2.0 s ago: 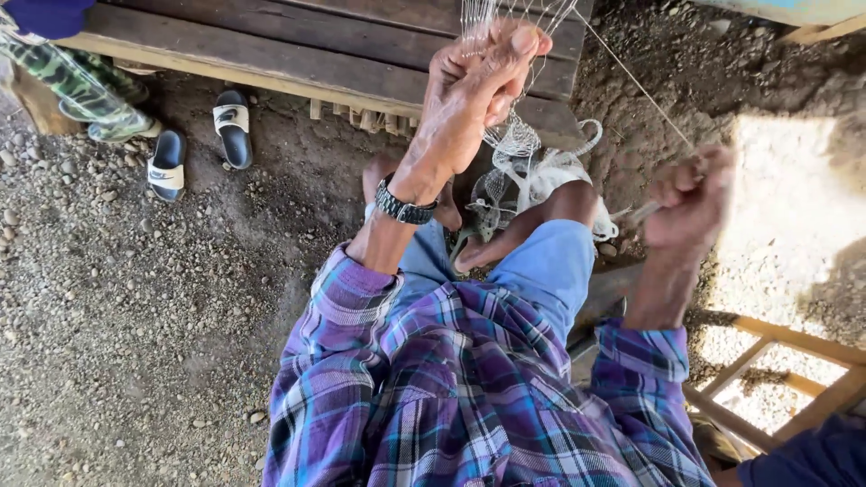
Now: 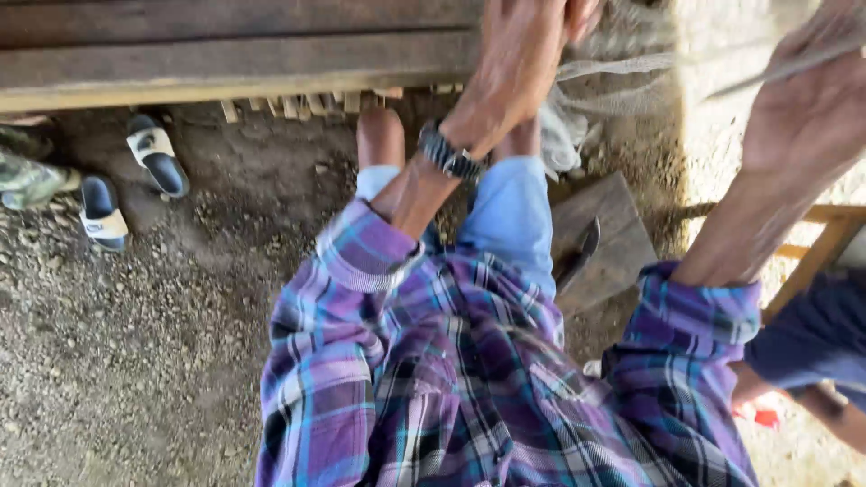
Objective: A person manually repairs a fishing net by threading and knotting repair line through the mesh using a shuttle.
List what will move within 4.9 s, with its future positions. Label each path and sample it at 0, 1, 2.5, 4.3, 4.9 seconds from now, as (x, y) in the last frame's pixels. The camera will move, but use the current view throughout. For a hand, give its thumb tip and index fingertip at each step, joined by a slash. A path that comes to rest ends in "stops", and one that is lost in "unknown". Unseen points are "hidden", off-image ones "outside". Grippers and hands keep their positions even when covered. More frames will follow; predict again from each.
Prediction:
white mesh fishing net: (582, 61) outside outside outside outside
thin wooden netting shuttle: (792, 68) (699, 38) outside (568, 112) outside
left hand: outside/(572, 27) outside outside outside/(534, 5) outside
right hand: outside outside outside (585, 101)/(566, 102) outside

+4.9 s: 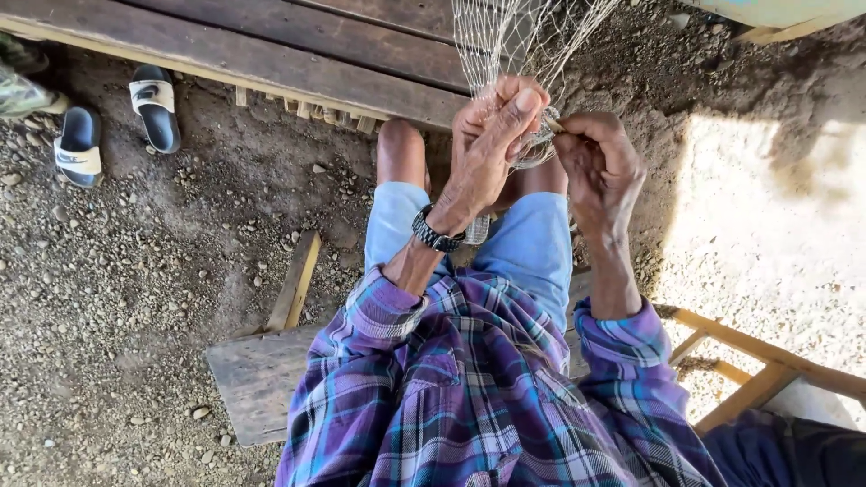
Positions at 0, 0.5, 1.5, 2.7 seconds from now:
thin wooden netting shuttle: (558, 127) (637, 197) (565, 118) (607, 89)
left hand: (532, 101)/(547, 102) (540, 101)/(552, 96) (552, 130)/(538, 80) (534, 90)/(534, 83)
right hand: (568, 132)/(573, 128) (624, 227)/(617, 217) (548, 112)/(558, 123) (580, 60)/(578, 68)

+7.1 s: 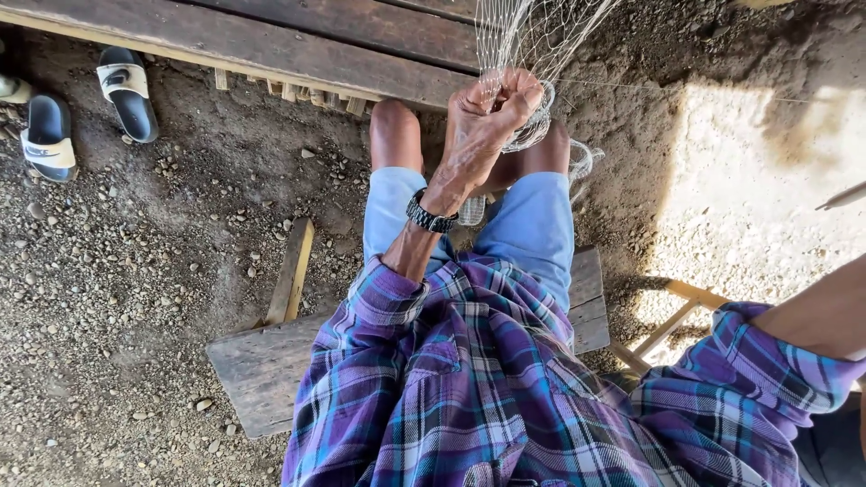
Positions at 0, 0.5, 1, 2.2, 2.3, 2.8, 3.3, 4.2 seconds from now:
white mesh fishing net: (525, 57) (530, 58) (504, 27) (517, 47) (524, 49) (530, 48) (511, 45) (479, 23)
thin wooden netting shuttle: hidden hidden (796, 259) (557, 104) (570, 107) (599, 341) (816, 184) outside
left hand: (538, 93)/(535, 99) (535, 103)/(540, 96) (512, 67)/(519, 69) (510, 87)/(513, 102) (522, 83)/(526, 96) (543, 110)/(560, 79) (515, 84)/(522, 73) (495, 75)/(510, 71)

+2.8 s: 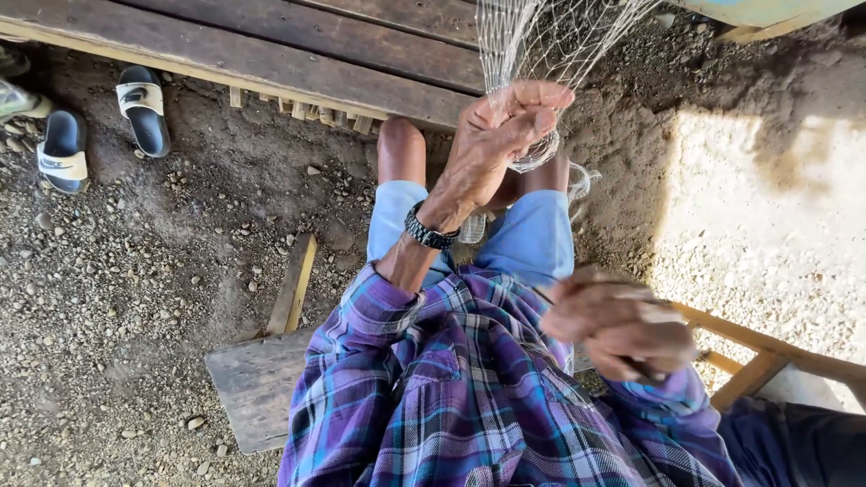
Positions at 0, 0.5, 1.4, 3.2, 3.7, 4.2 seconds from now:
white mesh fishing net: (534, 65) (519, 60) (490, 41) (539, 68) (537, 57) (534, 46)
thin wooden netting shuttle: (602, 338) (804, 197) outside hidden (462, 332) hidden
left hand: (546, 120)/(562, 94) (521, 94)/(528, 85) (503, 87)/(516, 84) (550, 114)/(562, 109) (524, 107)/(559, 99) (553, 97)/(539, 114)
right hand: (609, 366)/(591, 358) (861, 159)/outside outside (605, 298)/(594, 291) (459, 332)/(442, 314) (751, 55)/(691, 60)

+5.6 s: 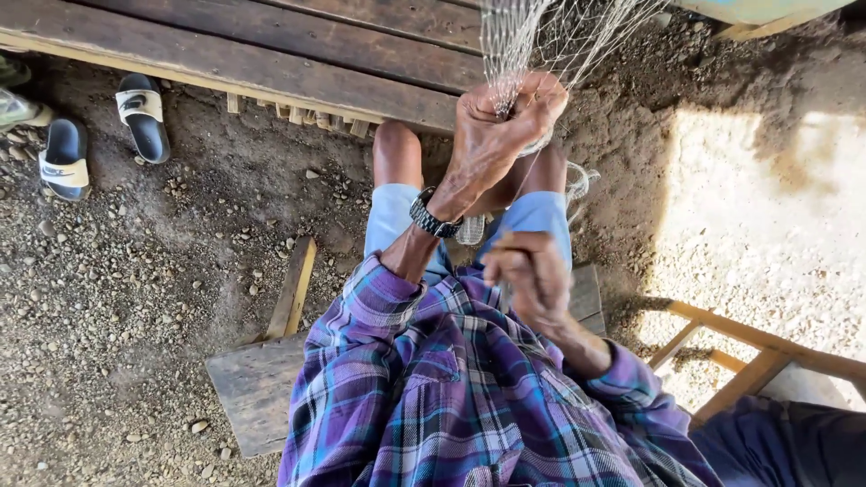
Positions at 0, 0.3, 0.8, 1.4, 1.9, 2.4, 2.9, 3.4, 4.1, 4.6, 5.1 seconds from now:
white mesh fishing net: (534, 61) (525, 69) (536, 84) (522, 70) (518, 62) (516, 63) (515, 63) (520, 63) (541, 55) (486, 43) (482, 44)
thin wooden netting shuttle: (511, 246) (531, 266) (494, 235) (557, 263) (482, 303) (350, 307) (464, 191) (562, 91) (563, 274) (556, 188) (551, 121)
left hand: (552, 116)/(549, 111) (513, 116)/(542, 102) (537, 131)/(549, 116) (504, 109)/(539, 102) (520, 84)/(570, 89) (491, 112)/(521, 104) (547, 113)/(542, 109) (537, 112)/(545, 112) (507, 100)/(504, 89) (473, 64)/(463, 49) (489, 72)/(504, 77)
right hand: (532, 270)/(515, 253) (541, 260)/(527, 247) (501, 239)/(495, 231) (569, 252)/(558, 246) (479, 313)/(466, 298) (357, 318)/(345, 308) (610, 86)/(619, 84) (581, 105)/(589, 82) (587, 255)/(578, 256) (690, 176)/(671, 177) (519, 114)/(523, 93)

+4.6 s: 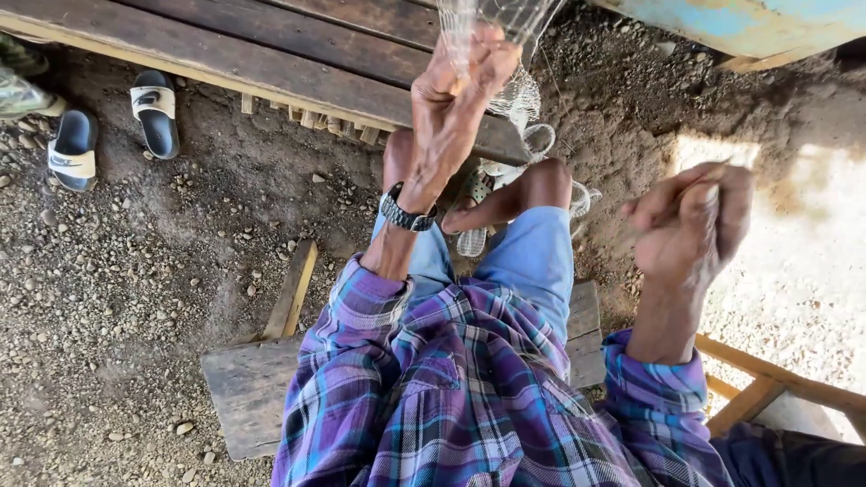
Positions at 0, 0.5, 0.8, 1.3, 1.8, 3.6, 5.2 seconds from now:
white mesh fishing net: (507, 54) (506, 54) (513, 65) (503, 72) (519, 77) (558, 88) (538, 88)
thin wooden netting shuttle: (567, 197) (563, 134) (567, 158) (699, 169) (645, 163) (503, 263) hidden
left hand: (493, 74)/(485, 59) (511, 81)/(524, 86) (510, 80)/(523, 87) (504, 101)/(508, 102) (523, 112)/(538, 115) (568, 150)/(560, 132) (541, 130)/(540, 137)
right hand: (699, 191)/(680, 190) (533, 126)/(537, 106) (528, 144)/(532, 149) (708, 131)/(680, 119) (636, 171)/(631, 159) (569, 279)/(538, 259) unknown

